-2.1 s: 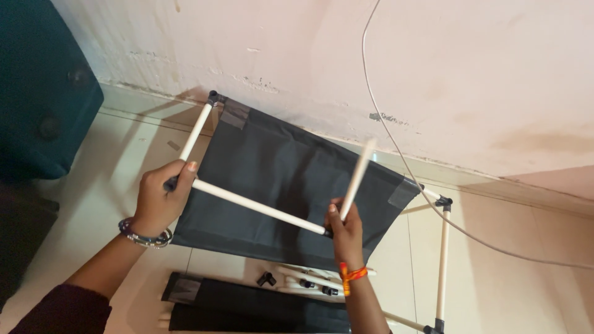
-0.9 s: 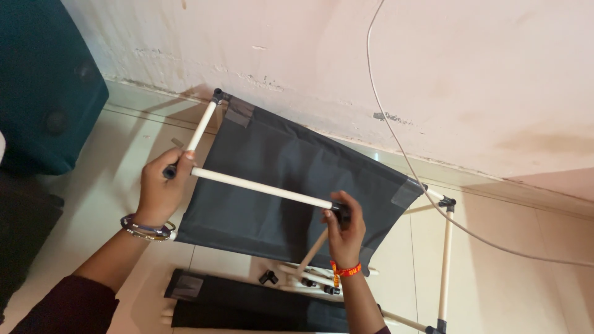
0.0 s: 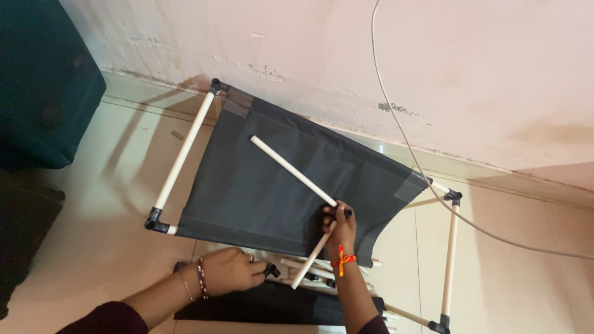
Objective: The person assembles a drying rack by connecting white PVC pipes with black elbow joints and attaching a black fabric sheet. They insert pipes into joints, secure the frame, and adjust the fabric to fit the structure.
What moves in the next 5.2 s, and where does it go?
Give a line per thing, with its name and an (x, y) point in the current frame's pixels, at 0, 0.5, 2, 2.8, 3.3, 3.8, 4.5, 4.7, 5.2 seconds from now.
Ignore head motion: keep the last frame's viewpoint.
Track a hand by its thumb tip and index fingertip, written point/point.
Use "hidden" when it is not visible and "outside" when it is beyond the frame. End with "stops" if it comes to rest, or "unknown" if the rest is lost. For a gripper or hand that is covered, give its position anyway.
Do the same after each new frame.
long white pipe: (294, 172) (260, 184) (226, 240) (211, 246) (209, 241) (240, 267) stops
short white pipe: (313, 257) (300, 266) (332, 213) (320, 181) (332, 180) (326, 189) (309, 204) (310, 210) (320, 204)
black corner connector: (344, 212) (321, 211) (315, 247) (301, 242) (305, 230) (289, 227) (269, 225) (266, 232) (265, 237)
left hand: (248, 278)/(252, 274) (240, 275)/(253, 270) (275, 246)/(256, 245) (266, 246)/(249, 253) (255, 248)/(250, 242) (253, 276)/(264, 261) (272, 236)/(264, 219) (272, 238)/(259, 230) (265, 220)/(263, 243)
right hand: (342, 205)/(336, 203) (328, 205)/(316, 200) (309, 246)/(307, 227) (306, 212)/(298, 224) (326, 205)/(310, 215) (304, 205)/(298, 204) (287, 211)/(281, 211) (314, 201)/(298, 212) (328, 192)/(309, 218)

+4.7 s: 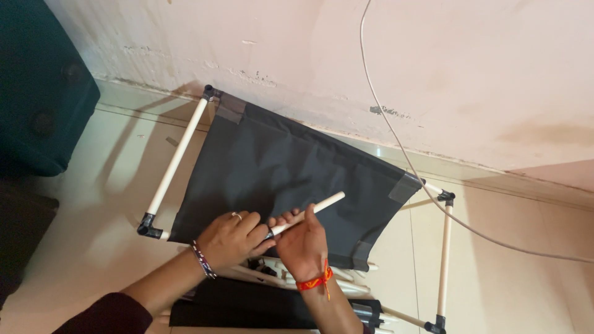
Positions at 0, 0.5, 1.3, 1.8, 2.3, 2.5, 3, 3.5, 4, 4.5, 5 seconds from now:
short white pipe: (308, 212) (318, 206) (293, 211) (283, 208) (227, 254) (229, 265) hidden hidden hidden hidden hidden
left hand: (271, 241)/(258, 233) (264, 223)/(262, 246) (251, 268)/(257, 260) (239, 272)/(245, 264) (227, 260)/(228, 255) (226, 250)/(230, 250) (224, 266)/(223, 253) (231, 263)/(234, 252) (174, 235)/(168, 217) (166, 215)/(173, 208) (160, 214)/(170, 208)
right hand: (312, 204)/(297, 214) (326, 193)/(307, 220) (305, 207)/(277, 218) (289, 210)/(268, 222) (235, 262)/(246, 258) (238, 275)/(247, 265) (270, 272)/(267, 255) (242, 277)/(245, 262) (193, 248)/(185, 230) (174, 238)/(178, 232) (166, 234)/(174, 231)

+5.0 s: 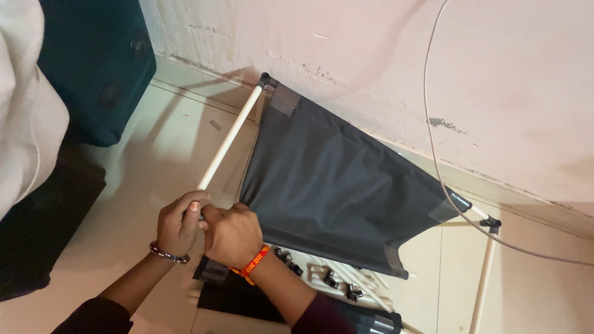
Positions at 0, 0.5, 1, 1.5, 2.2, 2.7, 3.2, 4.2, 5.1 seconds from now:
black fabric rack shelf with pipe frame: (336, 184) (336, 189) (339, 188) (337, 188) (339, 185) (344, 187) (340, 173) (346, 175) (339, 177)
left hand: (195, 200)/(205, 195) (200, 204)/(207, 199) (196, 200)/(206, 197) (210, 212)/(209, 197) (211, 202)/(212, 199) (212, 196)/(217, 191) (226, 206)/(225, 205) (220, 202)/(221, 200) (387, 250)/(400, 230)
right hand: (202, 222)/(210, 221) (204, 226)/(215, 226) (201, 225)/(208, 222) (208, 226)/(209, 221) (206, 221)/(213, 219) (210, 219)/(220, 221) (227, 226)/(229, 223) (262, 242)/(251, 217) (485, 199)/(471, 197)

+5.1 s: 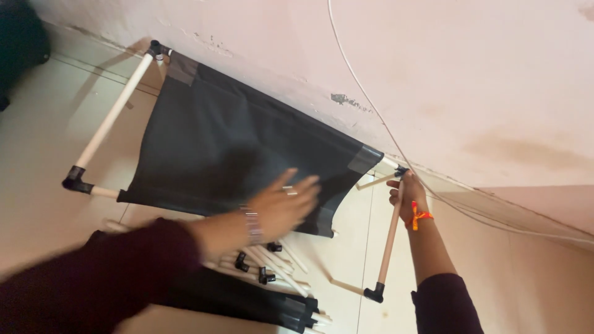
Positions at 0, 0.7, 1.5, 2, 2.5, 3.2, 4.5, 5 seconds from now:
black fabric rack shelf with pipe frame: (246, 148) (219, 155) (227, 171) (230, 170) (247, 170) stops
white pipe side frame with black corner joints: (391, 234) (396, 241) (443, 250) (425, 248) (424, 251) (334, 309) (317, 268) (381, 240)
short white pipe: (376, 182) (392, 184) (413, 188) hidden hidden (240, 206) (212, 274) (232, 247)
left hand: (299, 219)/(313, 199) (391, 171)/(385, 167) (388, 177)/(385, 174) (371, 180)/(393, 168) (324, 206)/(349, 163) (288, 208)/(274, 157) (295, 237)/(272, 249) (281, 271)/(274, 254)
right hand: (410, 169)/(399, 170) (400, 165)/(391, 175) (417, 187)/(410, 193) (398, 187)/(390, 189) (355, 184)/(360, 166) (292, 182)/(271, 172) (306, 212)/(313, 233) (285, 280)/(294, 264)

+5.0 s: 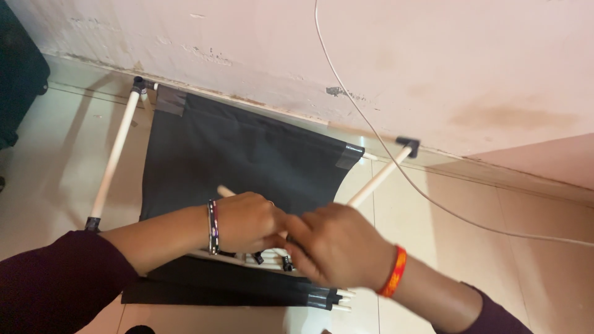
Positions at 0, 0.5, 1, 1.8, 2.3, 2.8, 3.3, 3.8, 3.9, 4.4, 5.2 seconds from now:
white pipe side frame with black corner joints: (367, 190) (308, 177) (301, 166) (318, 138) (297, 174) (306, 176) (298, 201) (305, 204) (319, 193) (269, 131) (287, 203)
short white pipe: (251, 212) (223, 205) (233, 213) (230, 226) hidden hidden hidden hidden hidden (209, 198) (213, 137)
left hand: (286, 247)/(277, 234) (261, 228)/(254, 222) (276, 227)/(270, 223) (282, 225)/(269, 229) (274, 253)/(260, 266) (280, 254)/(265, 261) (268, 273)/(249, 280) (277, 274)/(267, 276) (276, 259)/(275, 253) (220, 202)/(226, 200) (255, 134)/(252, 132)
right hand: (292, 249)/(298, 235) (290, 240)/(296, 215) (294, 192)/(295, 208) (296, 192)/(288, 202) (271, 235)/(270, 243) (275, 231)/(273, 240) (263, 264)/(271, 275) (271, 262)/(278, 273) (274, 246)/(281, 261) (316, 211)/(310, 219) (295, 148)/(277, 155)

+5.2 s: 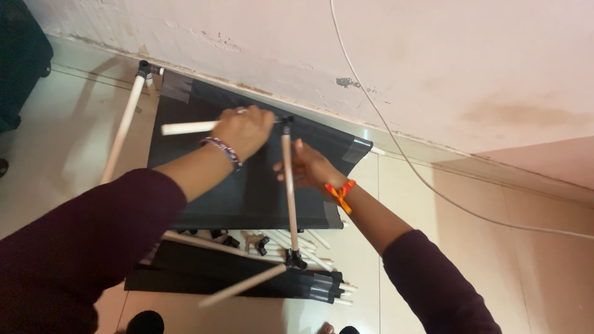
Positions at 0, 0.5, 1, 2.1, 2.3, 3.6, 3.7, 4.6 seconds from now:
white pipe side frame with black corner joints: (291, 193) (334, 192) (341, 196) (346, 204) (340, 214) (341, 202) (339, 204) (304, 191)
short white pipe: (218, 125) (248, 148) (250, 191) (259, 177) (245, 168) (228, 258) (227, 263) hidden
left hand: (260, 124)/(257, 121) (295, 138)/(283, 136) (296, 157)/(281, 176) (307, 162)/(288, 177) (302, 161)/(282, 163) (242, 249)/(260, 231) (249, 244)/(255, 235) (268, 248)/(254, 245)
right hand: (300, 138)/(281, 146) (309, 119)/(306, 131) (302, 153)/(310, 160) (317, 143)/(323, 167) (317, 133)/(324, 160) (340, 117)/(336, 146) (344, 120)/(338, 148) (310, 166)/(307, 169)

